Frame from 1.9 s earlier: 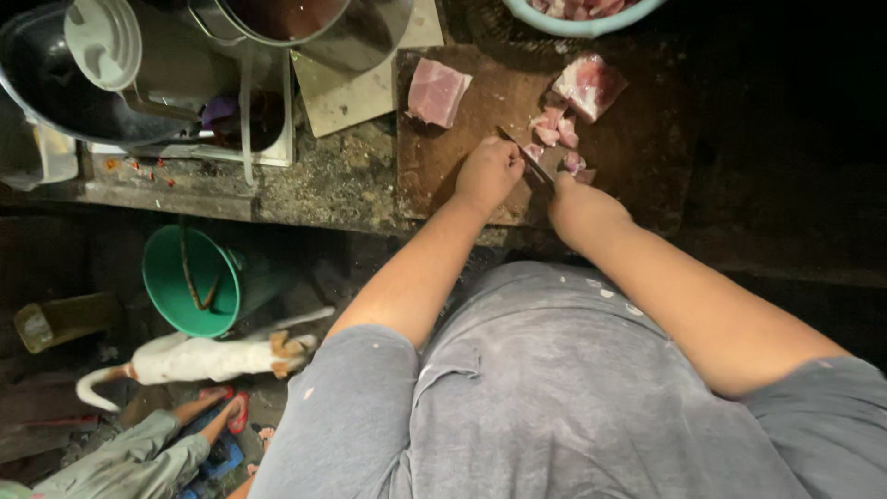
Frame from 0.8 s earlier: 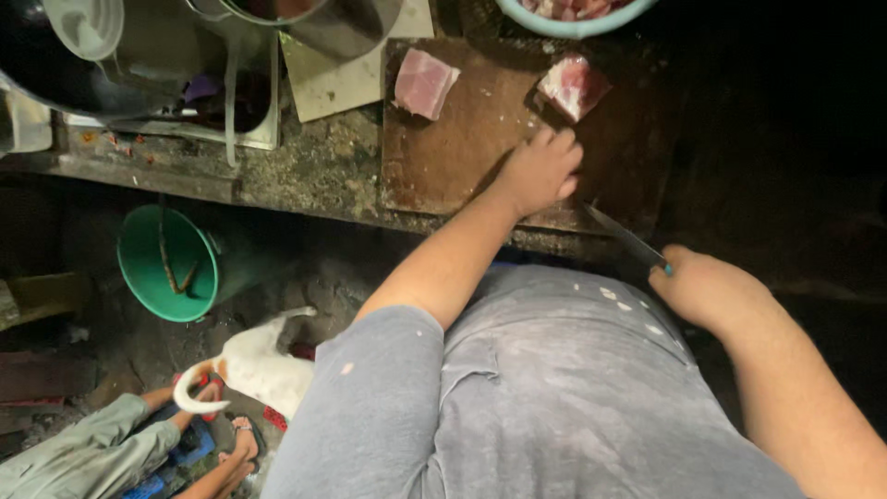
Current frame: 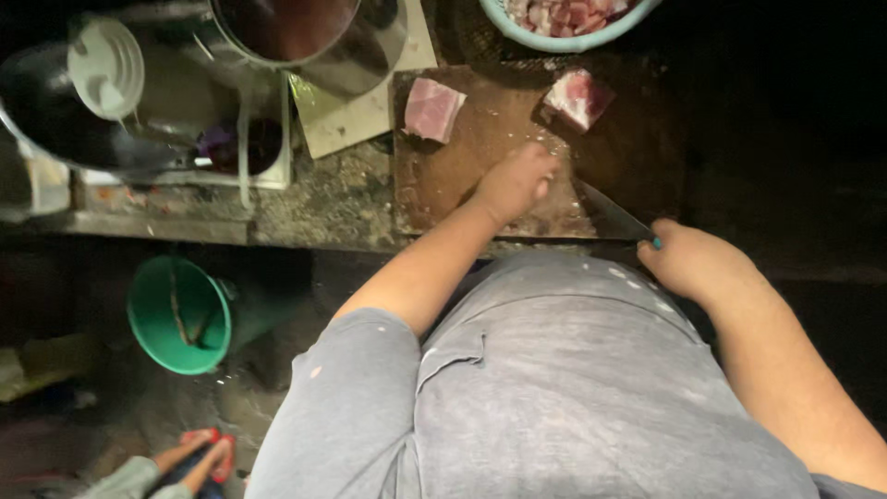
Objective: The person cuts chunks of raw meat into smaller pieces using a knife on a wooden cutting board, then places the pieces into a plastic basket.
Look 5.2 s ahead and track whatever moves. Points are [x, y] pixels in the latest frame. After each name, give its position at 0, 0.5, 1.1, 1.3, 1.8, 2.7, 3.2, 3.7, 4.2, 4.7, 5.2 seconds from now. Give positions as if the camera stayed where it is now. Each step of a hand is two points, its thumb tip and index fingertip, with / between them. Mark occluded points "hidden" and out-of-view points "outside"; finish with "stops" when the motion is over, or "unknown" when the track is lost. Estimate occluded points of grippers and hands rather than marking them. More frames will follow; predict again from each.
knife with blue handle: [624, 219] [628, 213] [647, 222] [649, 221] [634, 197] [575, 167] [572, 164] [559, 149] [547, 138] [555, 147] [614, 215]
fatty red and white meat chunk: [577, 98] [577, 98] [582, 97] [564, 123] [541, 154] [543, 150] [539, 150] [540, 153] [537, 154] [540, 153] [476, 122]
left hand: [541, 188]/[554, 172] outside [582, 134]/[592, 91] [560, 152]/[574, 118] [534, 176]/[531, 149] [547, 174]/[538, 142] [546, 172]/[538, 139] [548, 174]/[538, 141] [545, 176]/[540, 144] [549, 173]/[539, 147] [534, 140]/[556, 114]
right hand: [645, 248]/[659, 241] [650, 246]/[663, 235] [663, 251]/[677, 242] [662, 250]/[679, 243] [646, 231]/[665, 213] [591, 203]/[609, 206] [590, 199]/[606, 202] [579, 186]/[593, 188] [563, 174]/[578, 172] [576, 187]/[588, 189] [636, 246]/[652, 246]

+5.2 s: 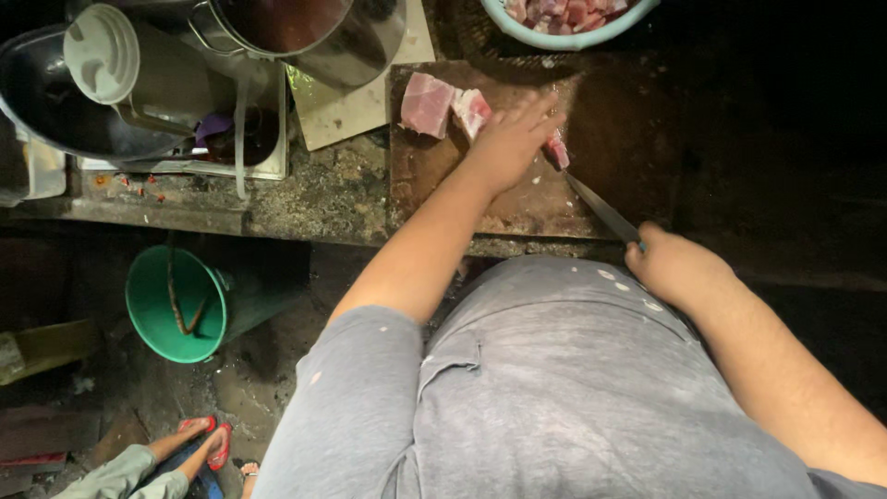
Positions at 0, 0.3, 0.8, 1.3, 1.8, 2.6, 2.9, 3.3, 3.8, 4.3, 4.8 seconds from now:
knife with blue handle: [610, 216] [636, 213] [612, 191] [568, 190] [543, 177] [579, 182] [575, 180] [563, 177] [586, 179] [571, 161] [607, 205]
thin strip of meat: [556, 148] [550, 147] [542, 153] [545, 155] [542, 153] [548, 150] [547, 150] [548, 149] [553, 150] [550, 149] [530, 144]
left hand: [533, 137]/[556, 111] [537, 150]/[537, 139] [513, 149]/[516, 138] [526, 165]/[521, 162] [523, 164]/[519, 160] [532, 161]/[532, 156] [531, 161]/[532, 156] [524, 155]/[524, 147] [545, 159]/[542, 148] [545, 155]/[545, 152] [510, 145]/[514, 121]
right hand: [630, 248]/[646, 248] [646, 243]/[665, 228] [625, 229]/[628, 192] [595, 228]/[584, 187] [561, 198]/[548, 162] [605, 221]/[593, 178] [600, 214]/[586, 174] [594, 211]/[579, 176] [615, 222]/[603, 180] [579, 181]/[567, 141] [628, 235]/[618, 196]

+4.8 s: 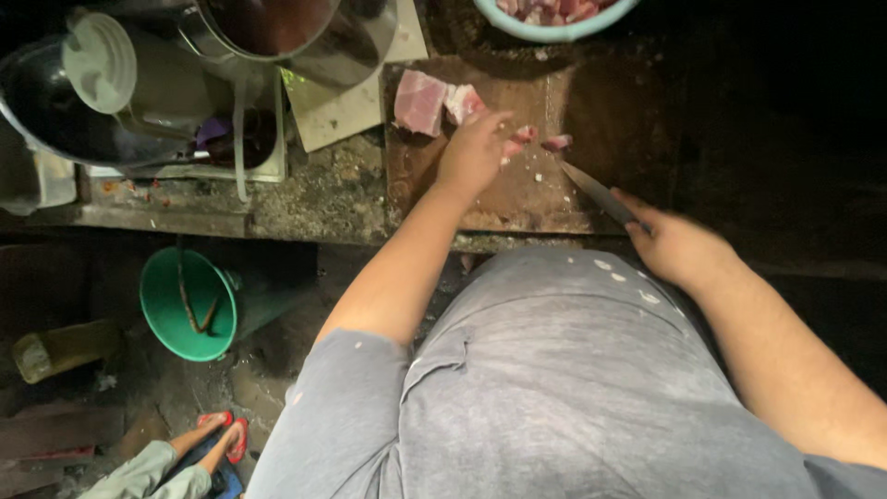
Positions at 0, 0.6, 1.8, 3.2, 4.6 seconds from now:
knife with blue handle: [603, 198] [608, 204] [602, 205] [554, 168] [529, 135]
fatty red and white meat chunk: [464, 103] [464, 103] [474, 116] [530, 162] [529, 162]
thin strip of meat: [524, 139] [565, 144] hidden hidden hidden
left hand: [503, 141]/[507, 116] [561, 151]/[571, 144] [483, 135]/[485, 104] [539, 181]/[529, 144] [535, 184]/[531, 148]
right hand: [625, 228]/[614, 189] [630, 233]/[618, 194] [627, 238]/[619, 196] [574, 210]/[592, 209] [554, 183]/[565, 176]

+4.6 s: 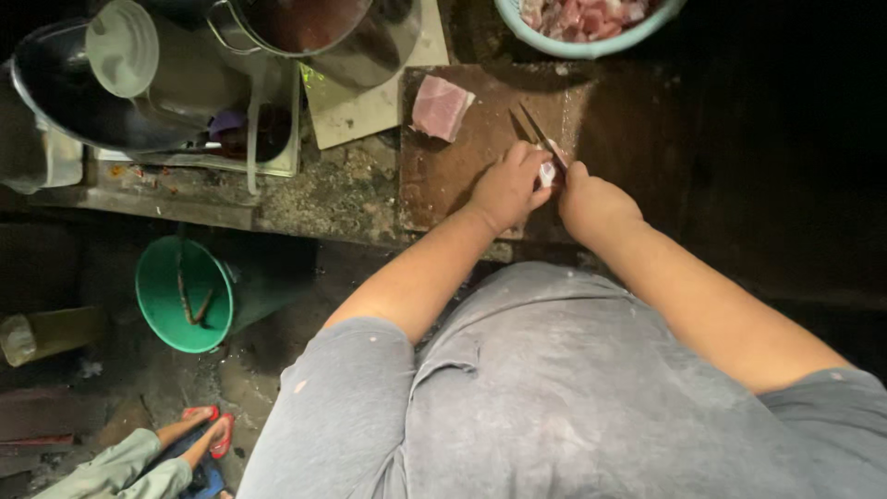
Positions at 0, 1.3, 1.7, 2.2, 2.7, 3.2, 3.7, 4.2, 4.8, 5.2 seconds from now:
knife with blue handle: [547, 143] [618, 231] [646, 210] [595, 206] [586, 206] [571, 186] [572, 201] [600, 205] [569, 180] [600, 231]
fatty red and white meat chunk: [546, 169] hidden [491, 124] stops
left hand: [550, 192]/[549, 156] [506, 141]/[517, 112] [555, 163]/[548, 156] [539, 173]/[532, 162] [540, 175]/[538, 172] [538, 175]/[540, 173] [537, 178]/[534, 174] [548, 183]/[547, 170] [549, 180]/[548, 172] [533, 165]/[530, 152]
right hand: [569, 192]/[581, 186] [643, 273]/[652, 262] [651, 248]/[666, 237] [613, 247]/[608, 198] [610, 247]/[600, 199] [592, 225]/[581, 176] [595, 236]/[583, 190] [623, 249]/[614, 198] [587, 214]/[577, 162] [621, 266]/[607, 214]

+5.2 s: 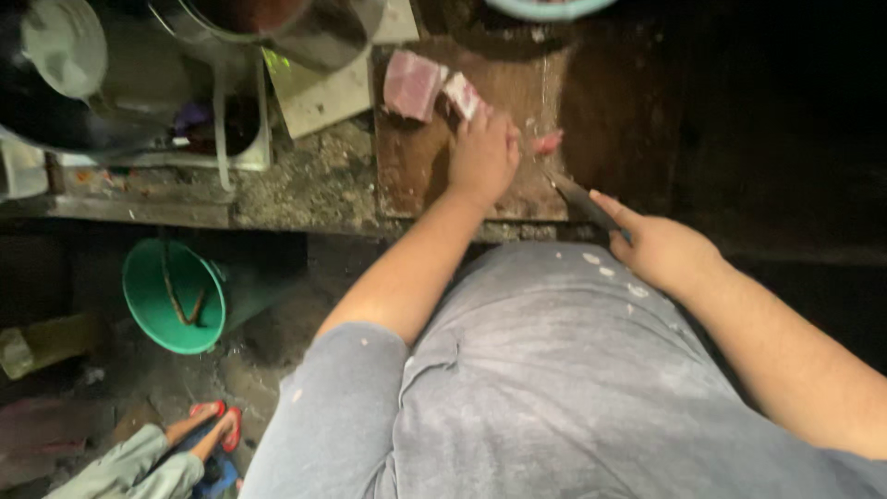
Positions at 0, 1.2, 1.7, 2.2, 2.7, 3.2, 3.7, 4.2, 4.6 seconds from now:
knife with blue handle: [588, 207] [603, 207] [598, 178] [573, 180] [590, 174] [622, 188] stops
thin strip of meat: [546, 143] [547, 141] [546, 135] [530, 140] [538, 139] [551, 139] [524, 125] hidden hidden
left hand: [516, 141]/[512, 127] [531, 140]/[529, 137] [531, 147]/[530, 134] [520, 168]/[520, 158] [540, 150]/[529, 118] [549, 151]/[557, 144] [537, 129]/[542, 115] outside [530, 170]/[544, 158]
right hand: [611, 241]/[595, 189] [623, 237]/[608, 188] [614, 222]/[607, 171] [600, 215]/[585, 165] [614, 219]/[605, 167] [635, 227]/[630, 178] stops

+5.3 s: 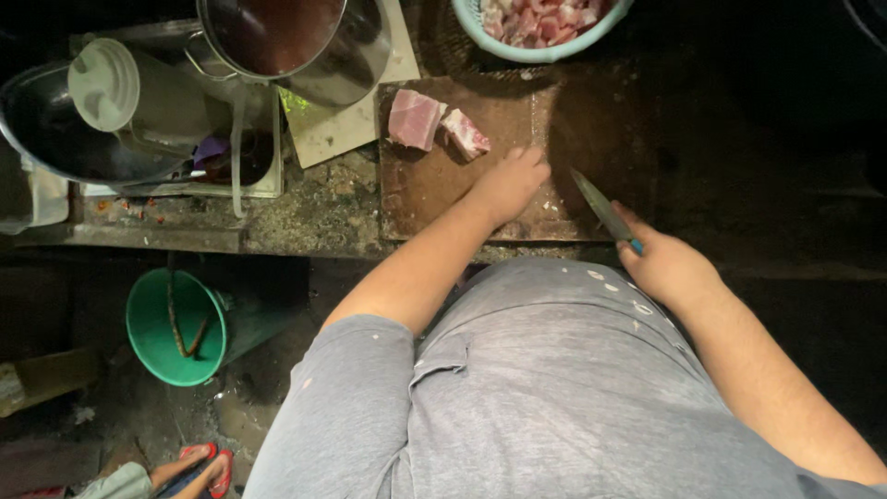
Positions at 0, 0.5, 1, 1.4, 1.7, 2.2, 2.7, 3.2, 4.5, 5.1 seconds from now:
knife with blue handle: [607, 213] [606, 212] [594, 194] [549, 181] [539, 177] [518, 155] [514, 155] [514, 149] [557, 206] [550, 175]
fatty red and white meat chunk: [466, 134] [466, 134] [524, 173] [523, 162] [516, 157] [515, 159] [512, 160] [515, 153] [508, 157] [506, 156]
left hand: [531, 184]/[539, 177] [471, 93]/[489, 56] [510, 181]/[535, 154] [526, 193]/[515, 160] [524, 192]/[512, 159] [522, 192]/[512, 159] [521, 195]/[514, 163] [522, 191]/[515, 162] [519, 188]/[506, 164] [515, 189]/[505, 162]
right hand: [620, 251]/[617, 205] [620, 248]/[628, 214] [606, 231]/[619, 212] [569, 217]/[585, 218] [561, 218]/[577, 215] [548, 202]/[559, 197] [542, 198]/[550, 195] [539, 190]/[549, 188] [586, 241]/[597, 240] [569, 205]/[582, 207]

